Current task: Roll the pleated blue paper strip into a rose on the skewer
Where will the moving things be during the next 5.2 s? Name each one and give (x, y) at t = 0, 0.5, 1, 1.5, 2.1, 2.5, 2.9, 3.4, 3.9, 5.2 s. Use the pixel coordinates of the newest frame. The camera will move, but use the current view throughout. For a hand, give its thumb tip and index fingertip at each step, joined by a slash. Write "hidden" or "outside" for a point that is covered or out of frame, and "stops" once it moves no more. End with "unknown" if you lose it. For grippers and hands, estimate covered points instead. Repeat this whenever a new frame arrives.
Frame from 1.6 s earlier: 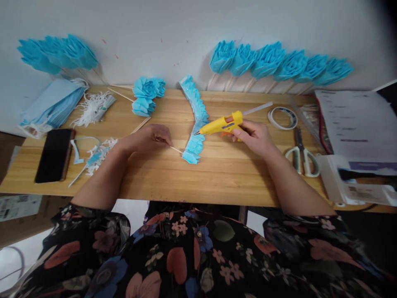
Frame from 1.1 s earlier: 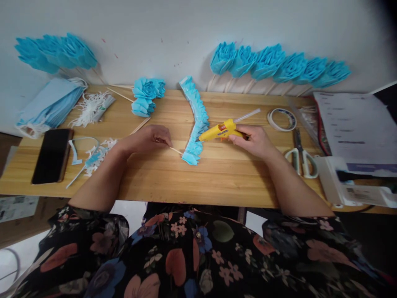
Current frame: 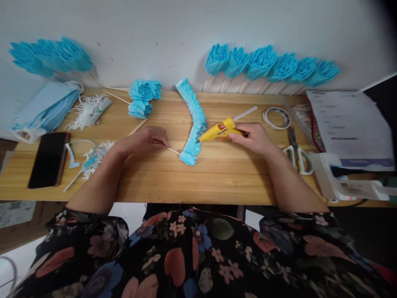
yellow hot glue gun: (222, 129) (222, 128) (221, 126) (223, 122) (221, 124) (226, 119) (220, 125) (220, 126) (219, 127) (215, 132)

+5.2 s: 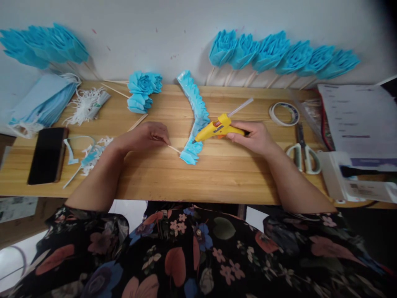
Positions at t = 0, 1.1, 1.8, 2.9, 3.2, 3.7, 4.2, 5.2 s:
right hand: (223, 135)/(221, 128) (226, 138)/(222, 128) (227, 137)/(224, 128) (222, 142)/(217, 133) (220, 143)/(216, 134) (226, 133)/(222, 125) (225, 139)/(222, 128) (227, 136)/(224, 130)

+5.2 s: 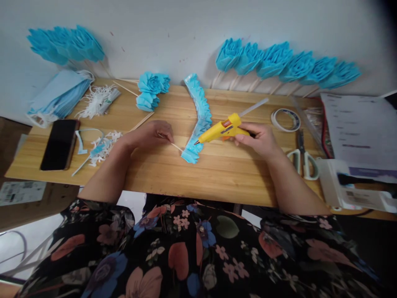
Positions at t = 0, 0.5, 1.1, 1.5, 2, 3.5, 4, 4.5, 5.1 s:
yellow hot glue gun: (226, 128) (218, 136) (222, 132) (217, 135) stops
right hand: (228, 137)/(226, 132) (223, 144)/(220, 135) (225, 140)/(222, 132) (222, 143)/(219, 134) stops

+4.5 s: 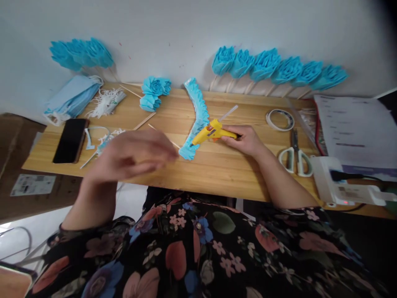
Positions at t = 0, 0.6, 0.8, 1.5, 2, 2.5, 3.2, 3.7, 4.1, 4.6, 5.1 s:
yellow hot glue gun: (212, 132) (213, 132) (215, 130) (213, 134) (217, 128) (214, 135) (215, 133) (216, 132) (224, 125) (218, 130) (225, 124)
left hand: (168, 157)/(174, 155) (171, 139)/(168, 142) stops
right hand: (218, 139)/(215, 132) (219, 139)/(215, 132) (220, 138)/(217, 131) (218, 142)/(215, 134) (222, 137)/(217, 129) (219, 142)/(216, 134) (220, 140)/(217, 134) (221, 139)/(219, 134) (228, 134)/(227, 128) (224, 137)/(222, 132) (229, 131)/(227, 126)

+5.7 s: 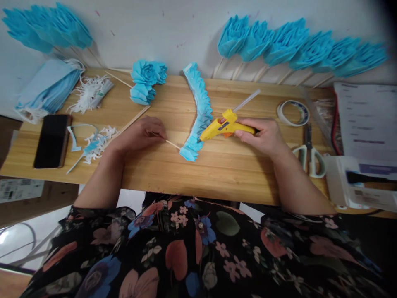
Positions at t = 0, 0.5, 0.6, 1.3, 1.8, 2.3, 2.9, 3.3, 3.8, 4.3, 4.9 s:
yellow hot glue gun: (224, 125) (229, 118) (226, 122) (233, 118) (219, 123) (224, 122) (231, 117) (226, 122) (230, 114) stops
right hand: (232, 132)/(230, 127) (237, 127)/(234, 121) (235, 129)/(232, 124) (237, 128)/(235, 120) (225, 133)/(222, 125) (230, 130)/(229, 124) (236, 126)/(234, 119) (232, 130)/(231, 125) (236, 123)/(233, 116) stops

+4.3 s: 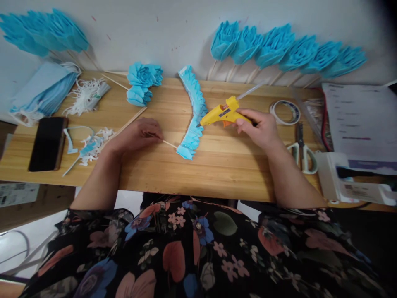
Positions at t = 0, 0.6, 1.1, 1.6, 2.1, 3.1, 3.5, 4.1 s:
yellow hot glue gun: (225, 113) (224, 115) (226, 111) (216, 118) (220, 114) (219, 116) (228, 107) (223, 113)
right hand: (232, 121)/(228, 116) (231, 124)/(228, 118) (232, 124)/(229, 115) (223, 129)/(221, 121) (225, 127)/(222, 117) (225, 125)/(223, 120) (235, 117)/(231, 110) (228, 123)/(226, 116)

